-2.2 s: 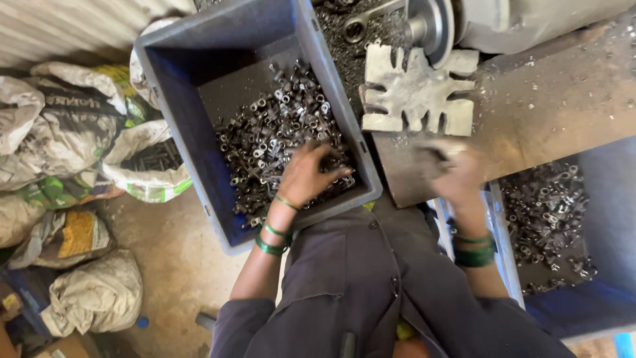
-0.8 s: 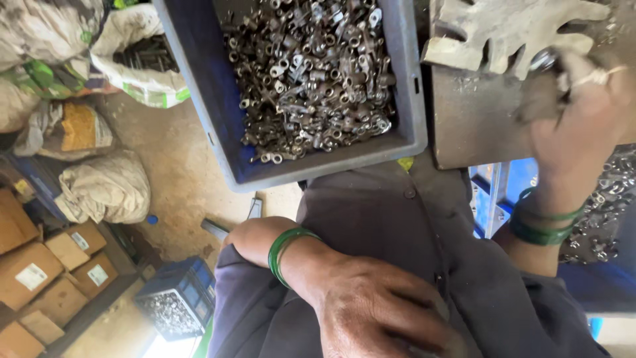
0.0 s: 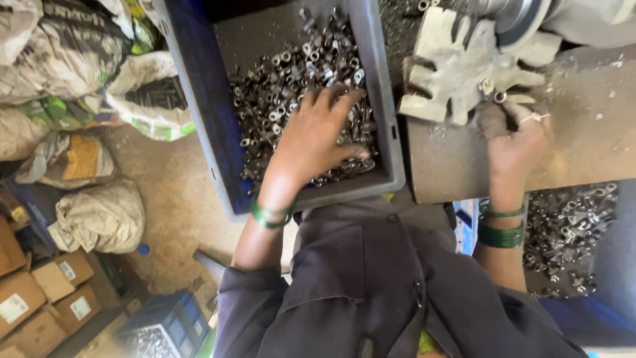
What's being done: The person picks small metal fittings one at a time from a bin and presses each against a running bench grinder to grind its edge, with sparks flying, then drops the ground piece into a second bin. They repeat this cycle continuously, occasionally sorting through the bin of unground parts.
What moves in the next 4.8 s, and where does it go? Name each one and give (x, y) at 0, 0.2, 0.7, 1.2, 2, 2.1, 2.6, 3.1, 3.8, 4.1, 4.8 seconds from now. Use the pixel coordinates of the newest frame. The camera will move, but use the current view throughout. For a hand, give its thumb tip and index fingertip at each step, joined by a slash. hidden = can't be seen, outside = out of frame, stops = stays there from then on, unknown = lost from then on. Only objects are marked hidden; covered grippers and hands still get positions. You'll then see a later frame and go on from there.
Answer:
small metal fitting: (494, 92) (504, 91) (504, 65) (505, 59) (500, 58) (513, 62) (496, 59) (498, 56) (497, 51) (497, 56) hidden
small metal fitting: hidden hidden hidden (363, 102) (362, 95) (359, 86) (338, 62) (333, 60) (331, 59) (340, 65) (360, 80)
left hand: (367, 158)/(361, 91) (367, 153)/(363, 77) (356, 121)/(363, 97) (365, 110)/(360, 93) (366, 102)/(358, 88) (362, 94)/(358, 84) (339, 65)/(347, 56) (335, 63)/(344, 53) (335, 65)/(342, 51) (344, 71)/(349, 54) (365, 90)/(371, 78)
right hand: (491, 113)/(502, 104) (502, 108)/(512, 98) (495, 80)/(509, 76) (503, 72)/(516, 66) (499, 73)/(513, 70) (506, 76)/(521, 76) (497, 73)/(514, 66) (496, 74)/(510, 71) (491, 64)/(509, 61) (492, 66)/(507, 65) outside

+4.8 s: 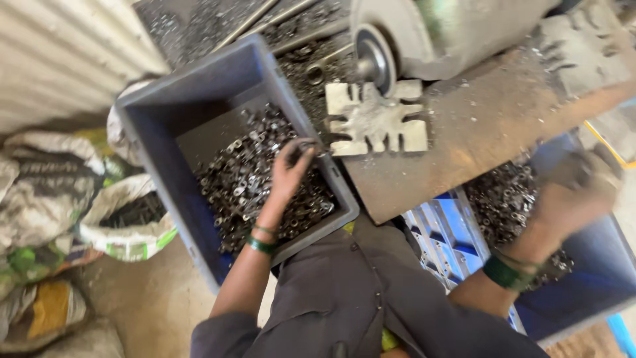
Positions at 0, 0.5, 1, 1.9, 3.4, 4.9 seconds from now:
small metal fitting: (304, 146) (330, 156) (337, 159) (395, 109) (401, 112) hidden
left hand: (311, 152)/(313, 142) (328, 157)/(333, 149) (334, 162)/(339, 157) (285, 122)/(267, 108) (278, 120)/(251, 104) (305, 120)/(305, 118)
right hand: (556, 160)/(557, 151) (356, 172)/(358, 163) (342, 170)/(345, 155) (395, 123)/(404, 114) (401, 123)/(410, 124) (488, 152)/(491, 146)

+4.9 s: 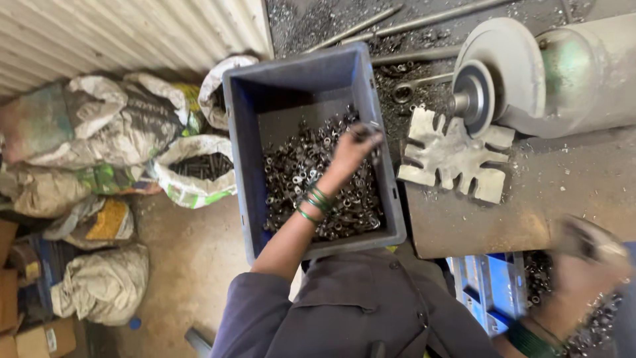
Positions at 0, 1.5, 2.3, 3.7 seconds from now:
small metal fitting: (364, 131) (474, 163) (476, 151) (467, 153)
left hand: (377, 137)/(377, 135) (351, 116)/(344, 102) (359, 127)/(339, 105) (356, 121)/(339, 109)
right hand: (564, 232)/(570, 227) (474, 173)/(484, 165) (474, 161)/(489, 157) (466, 163)/(477, 162)

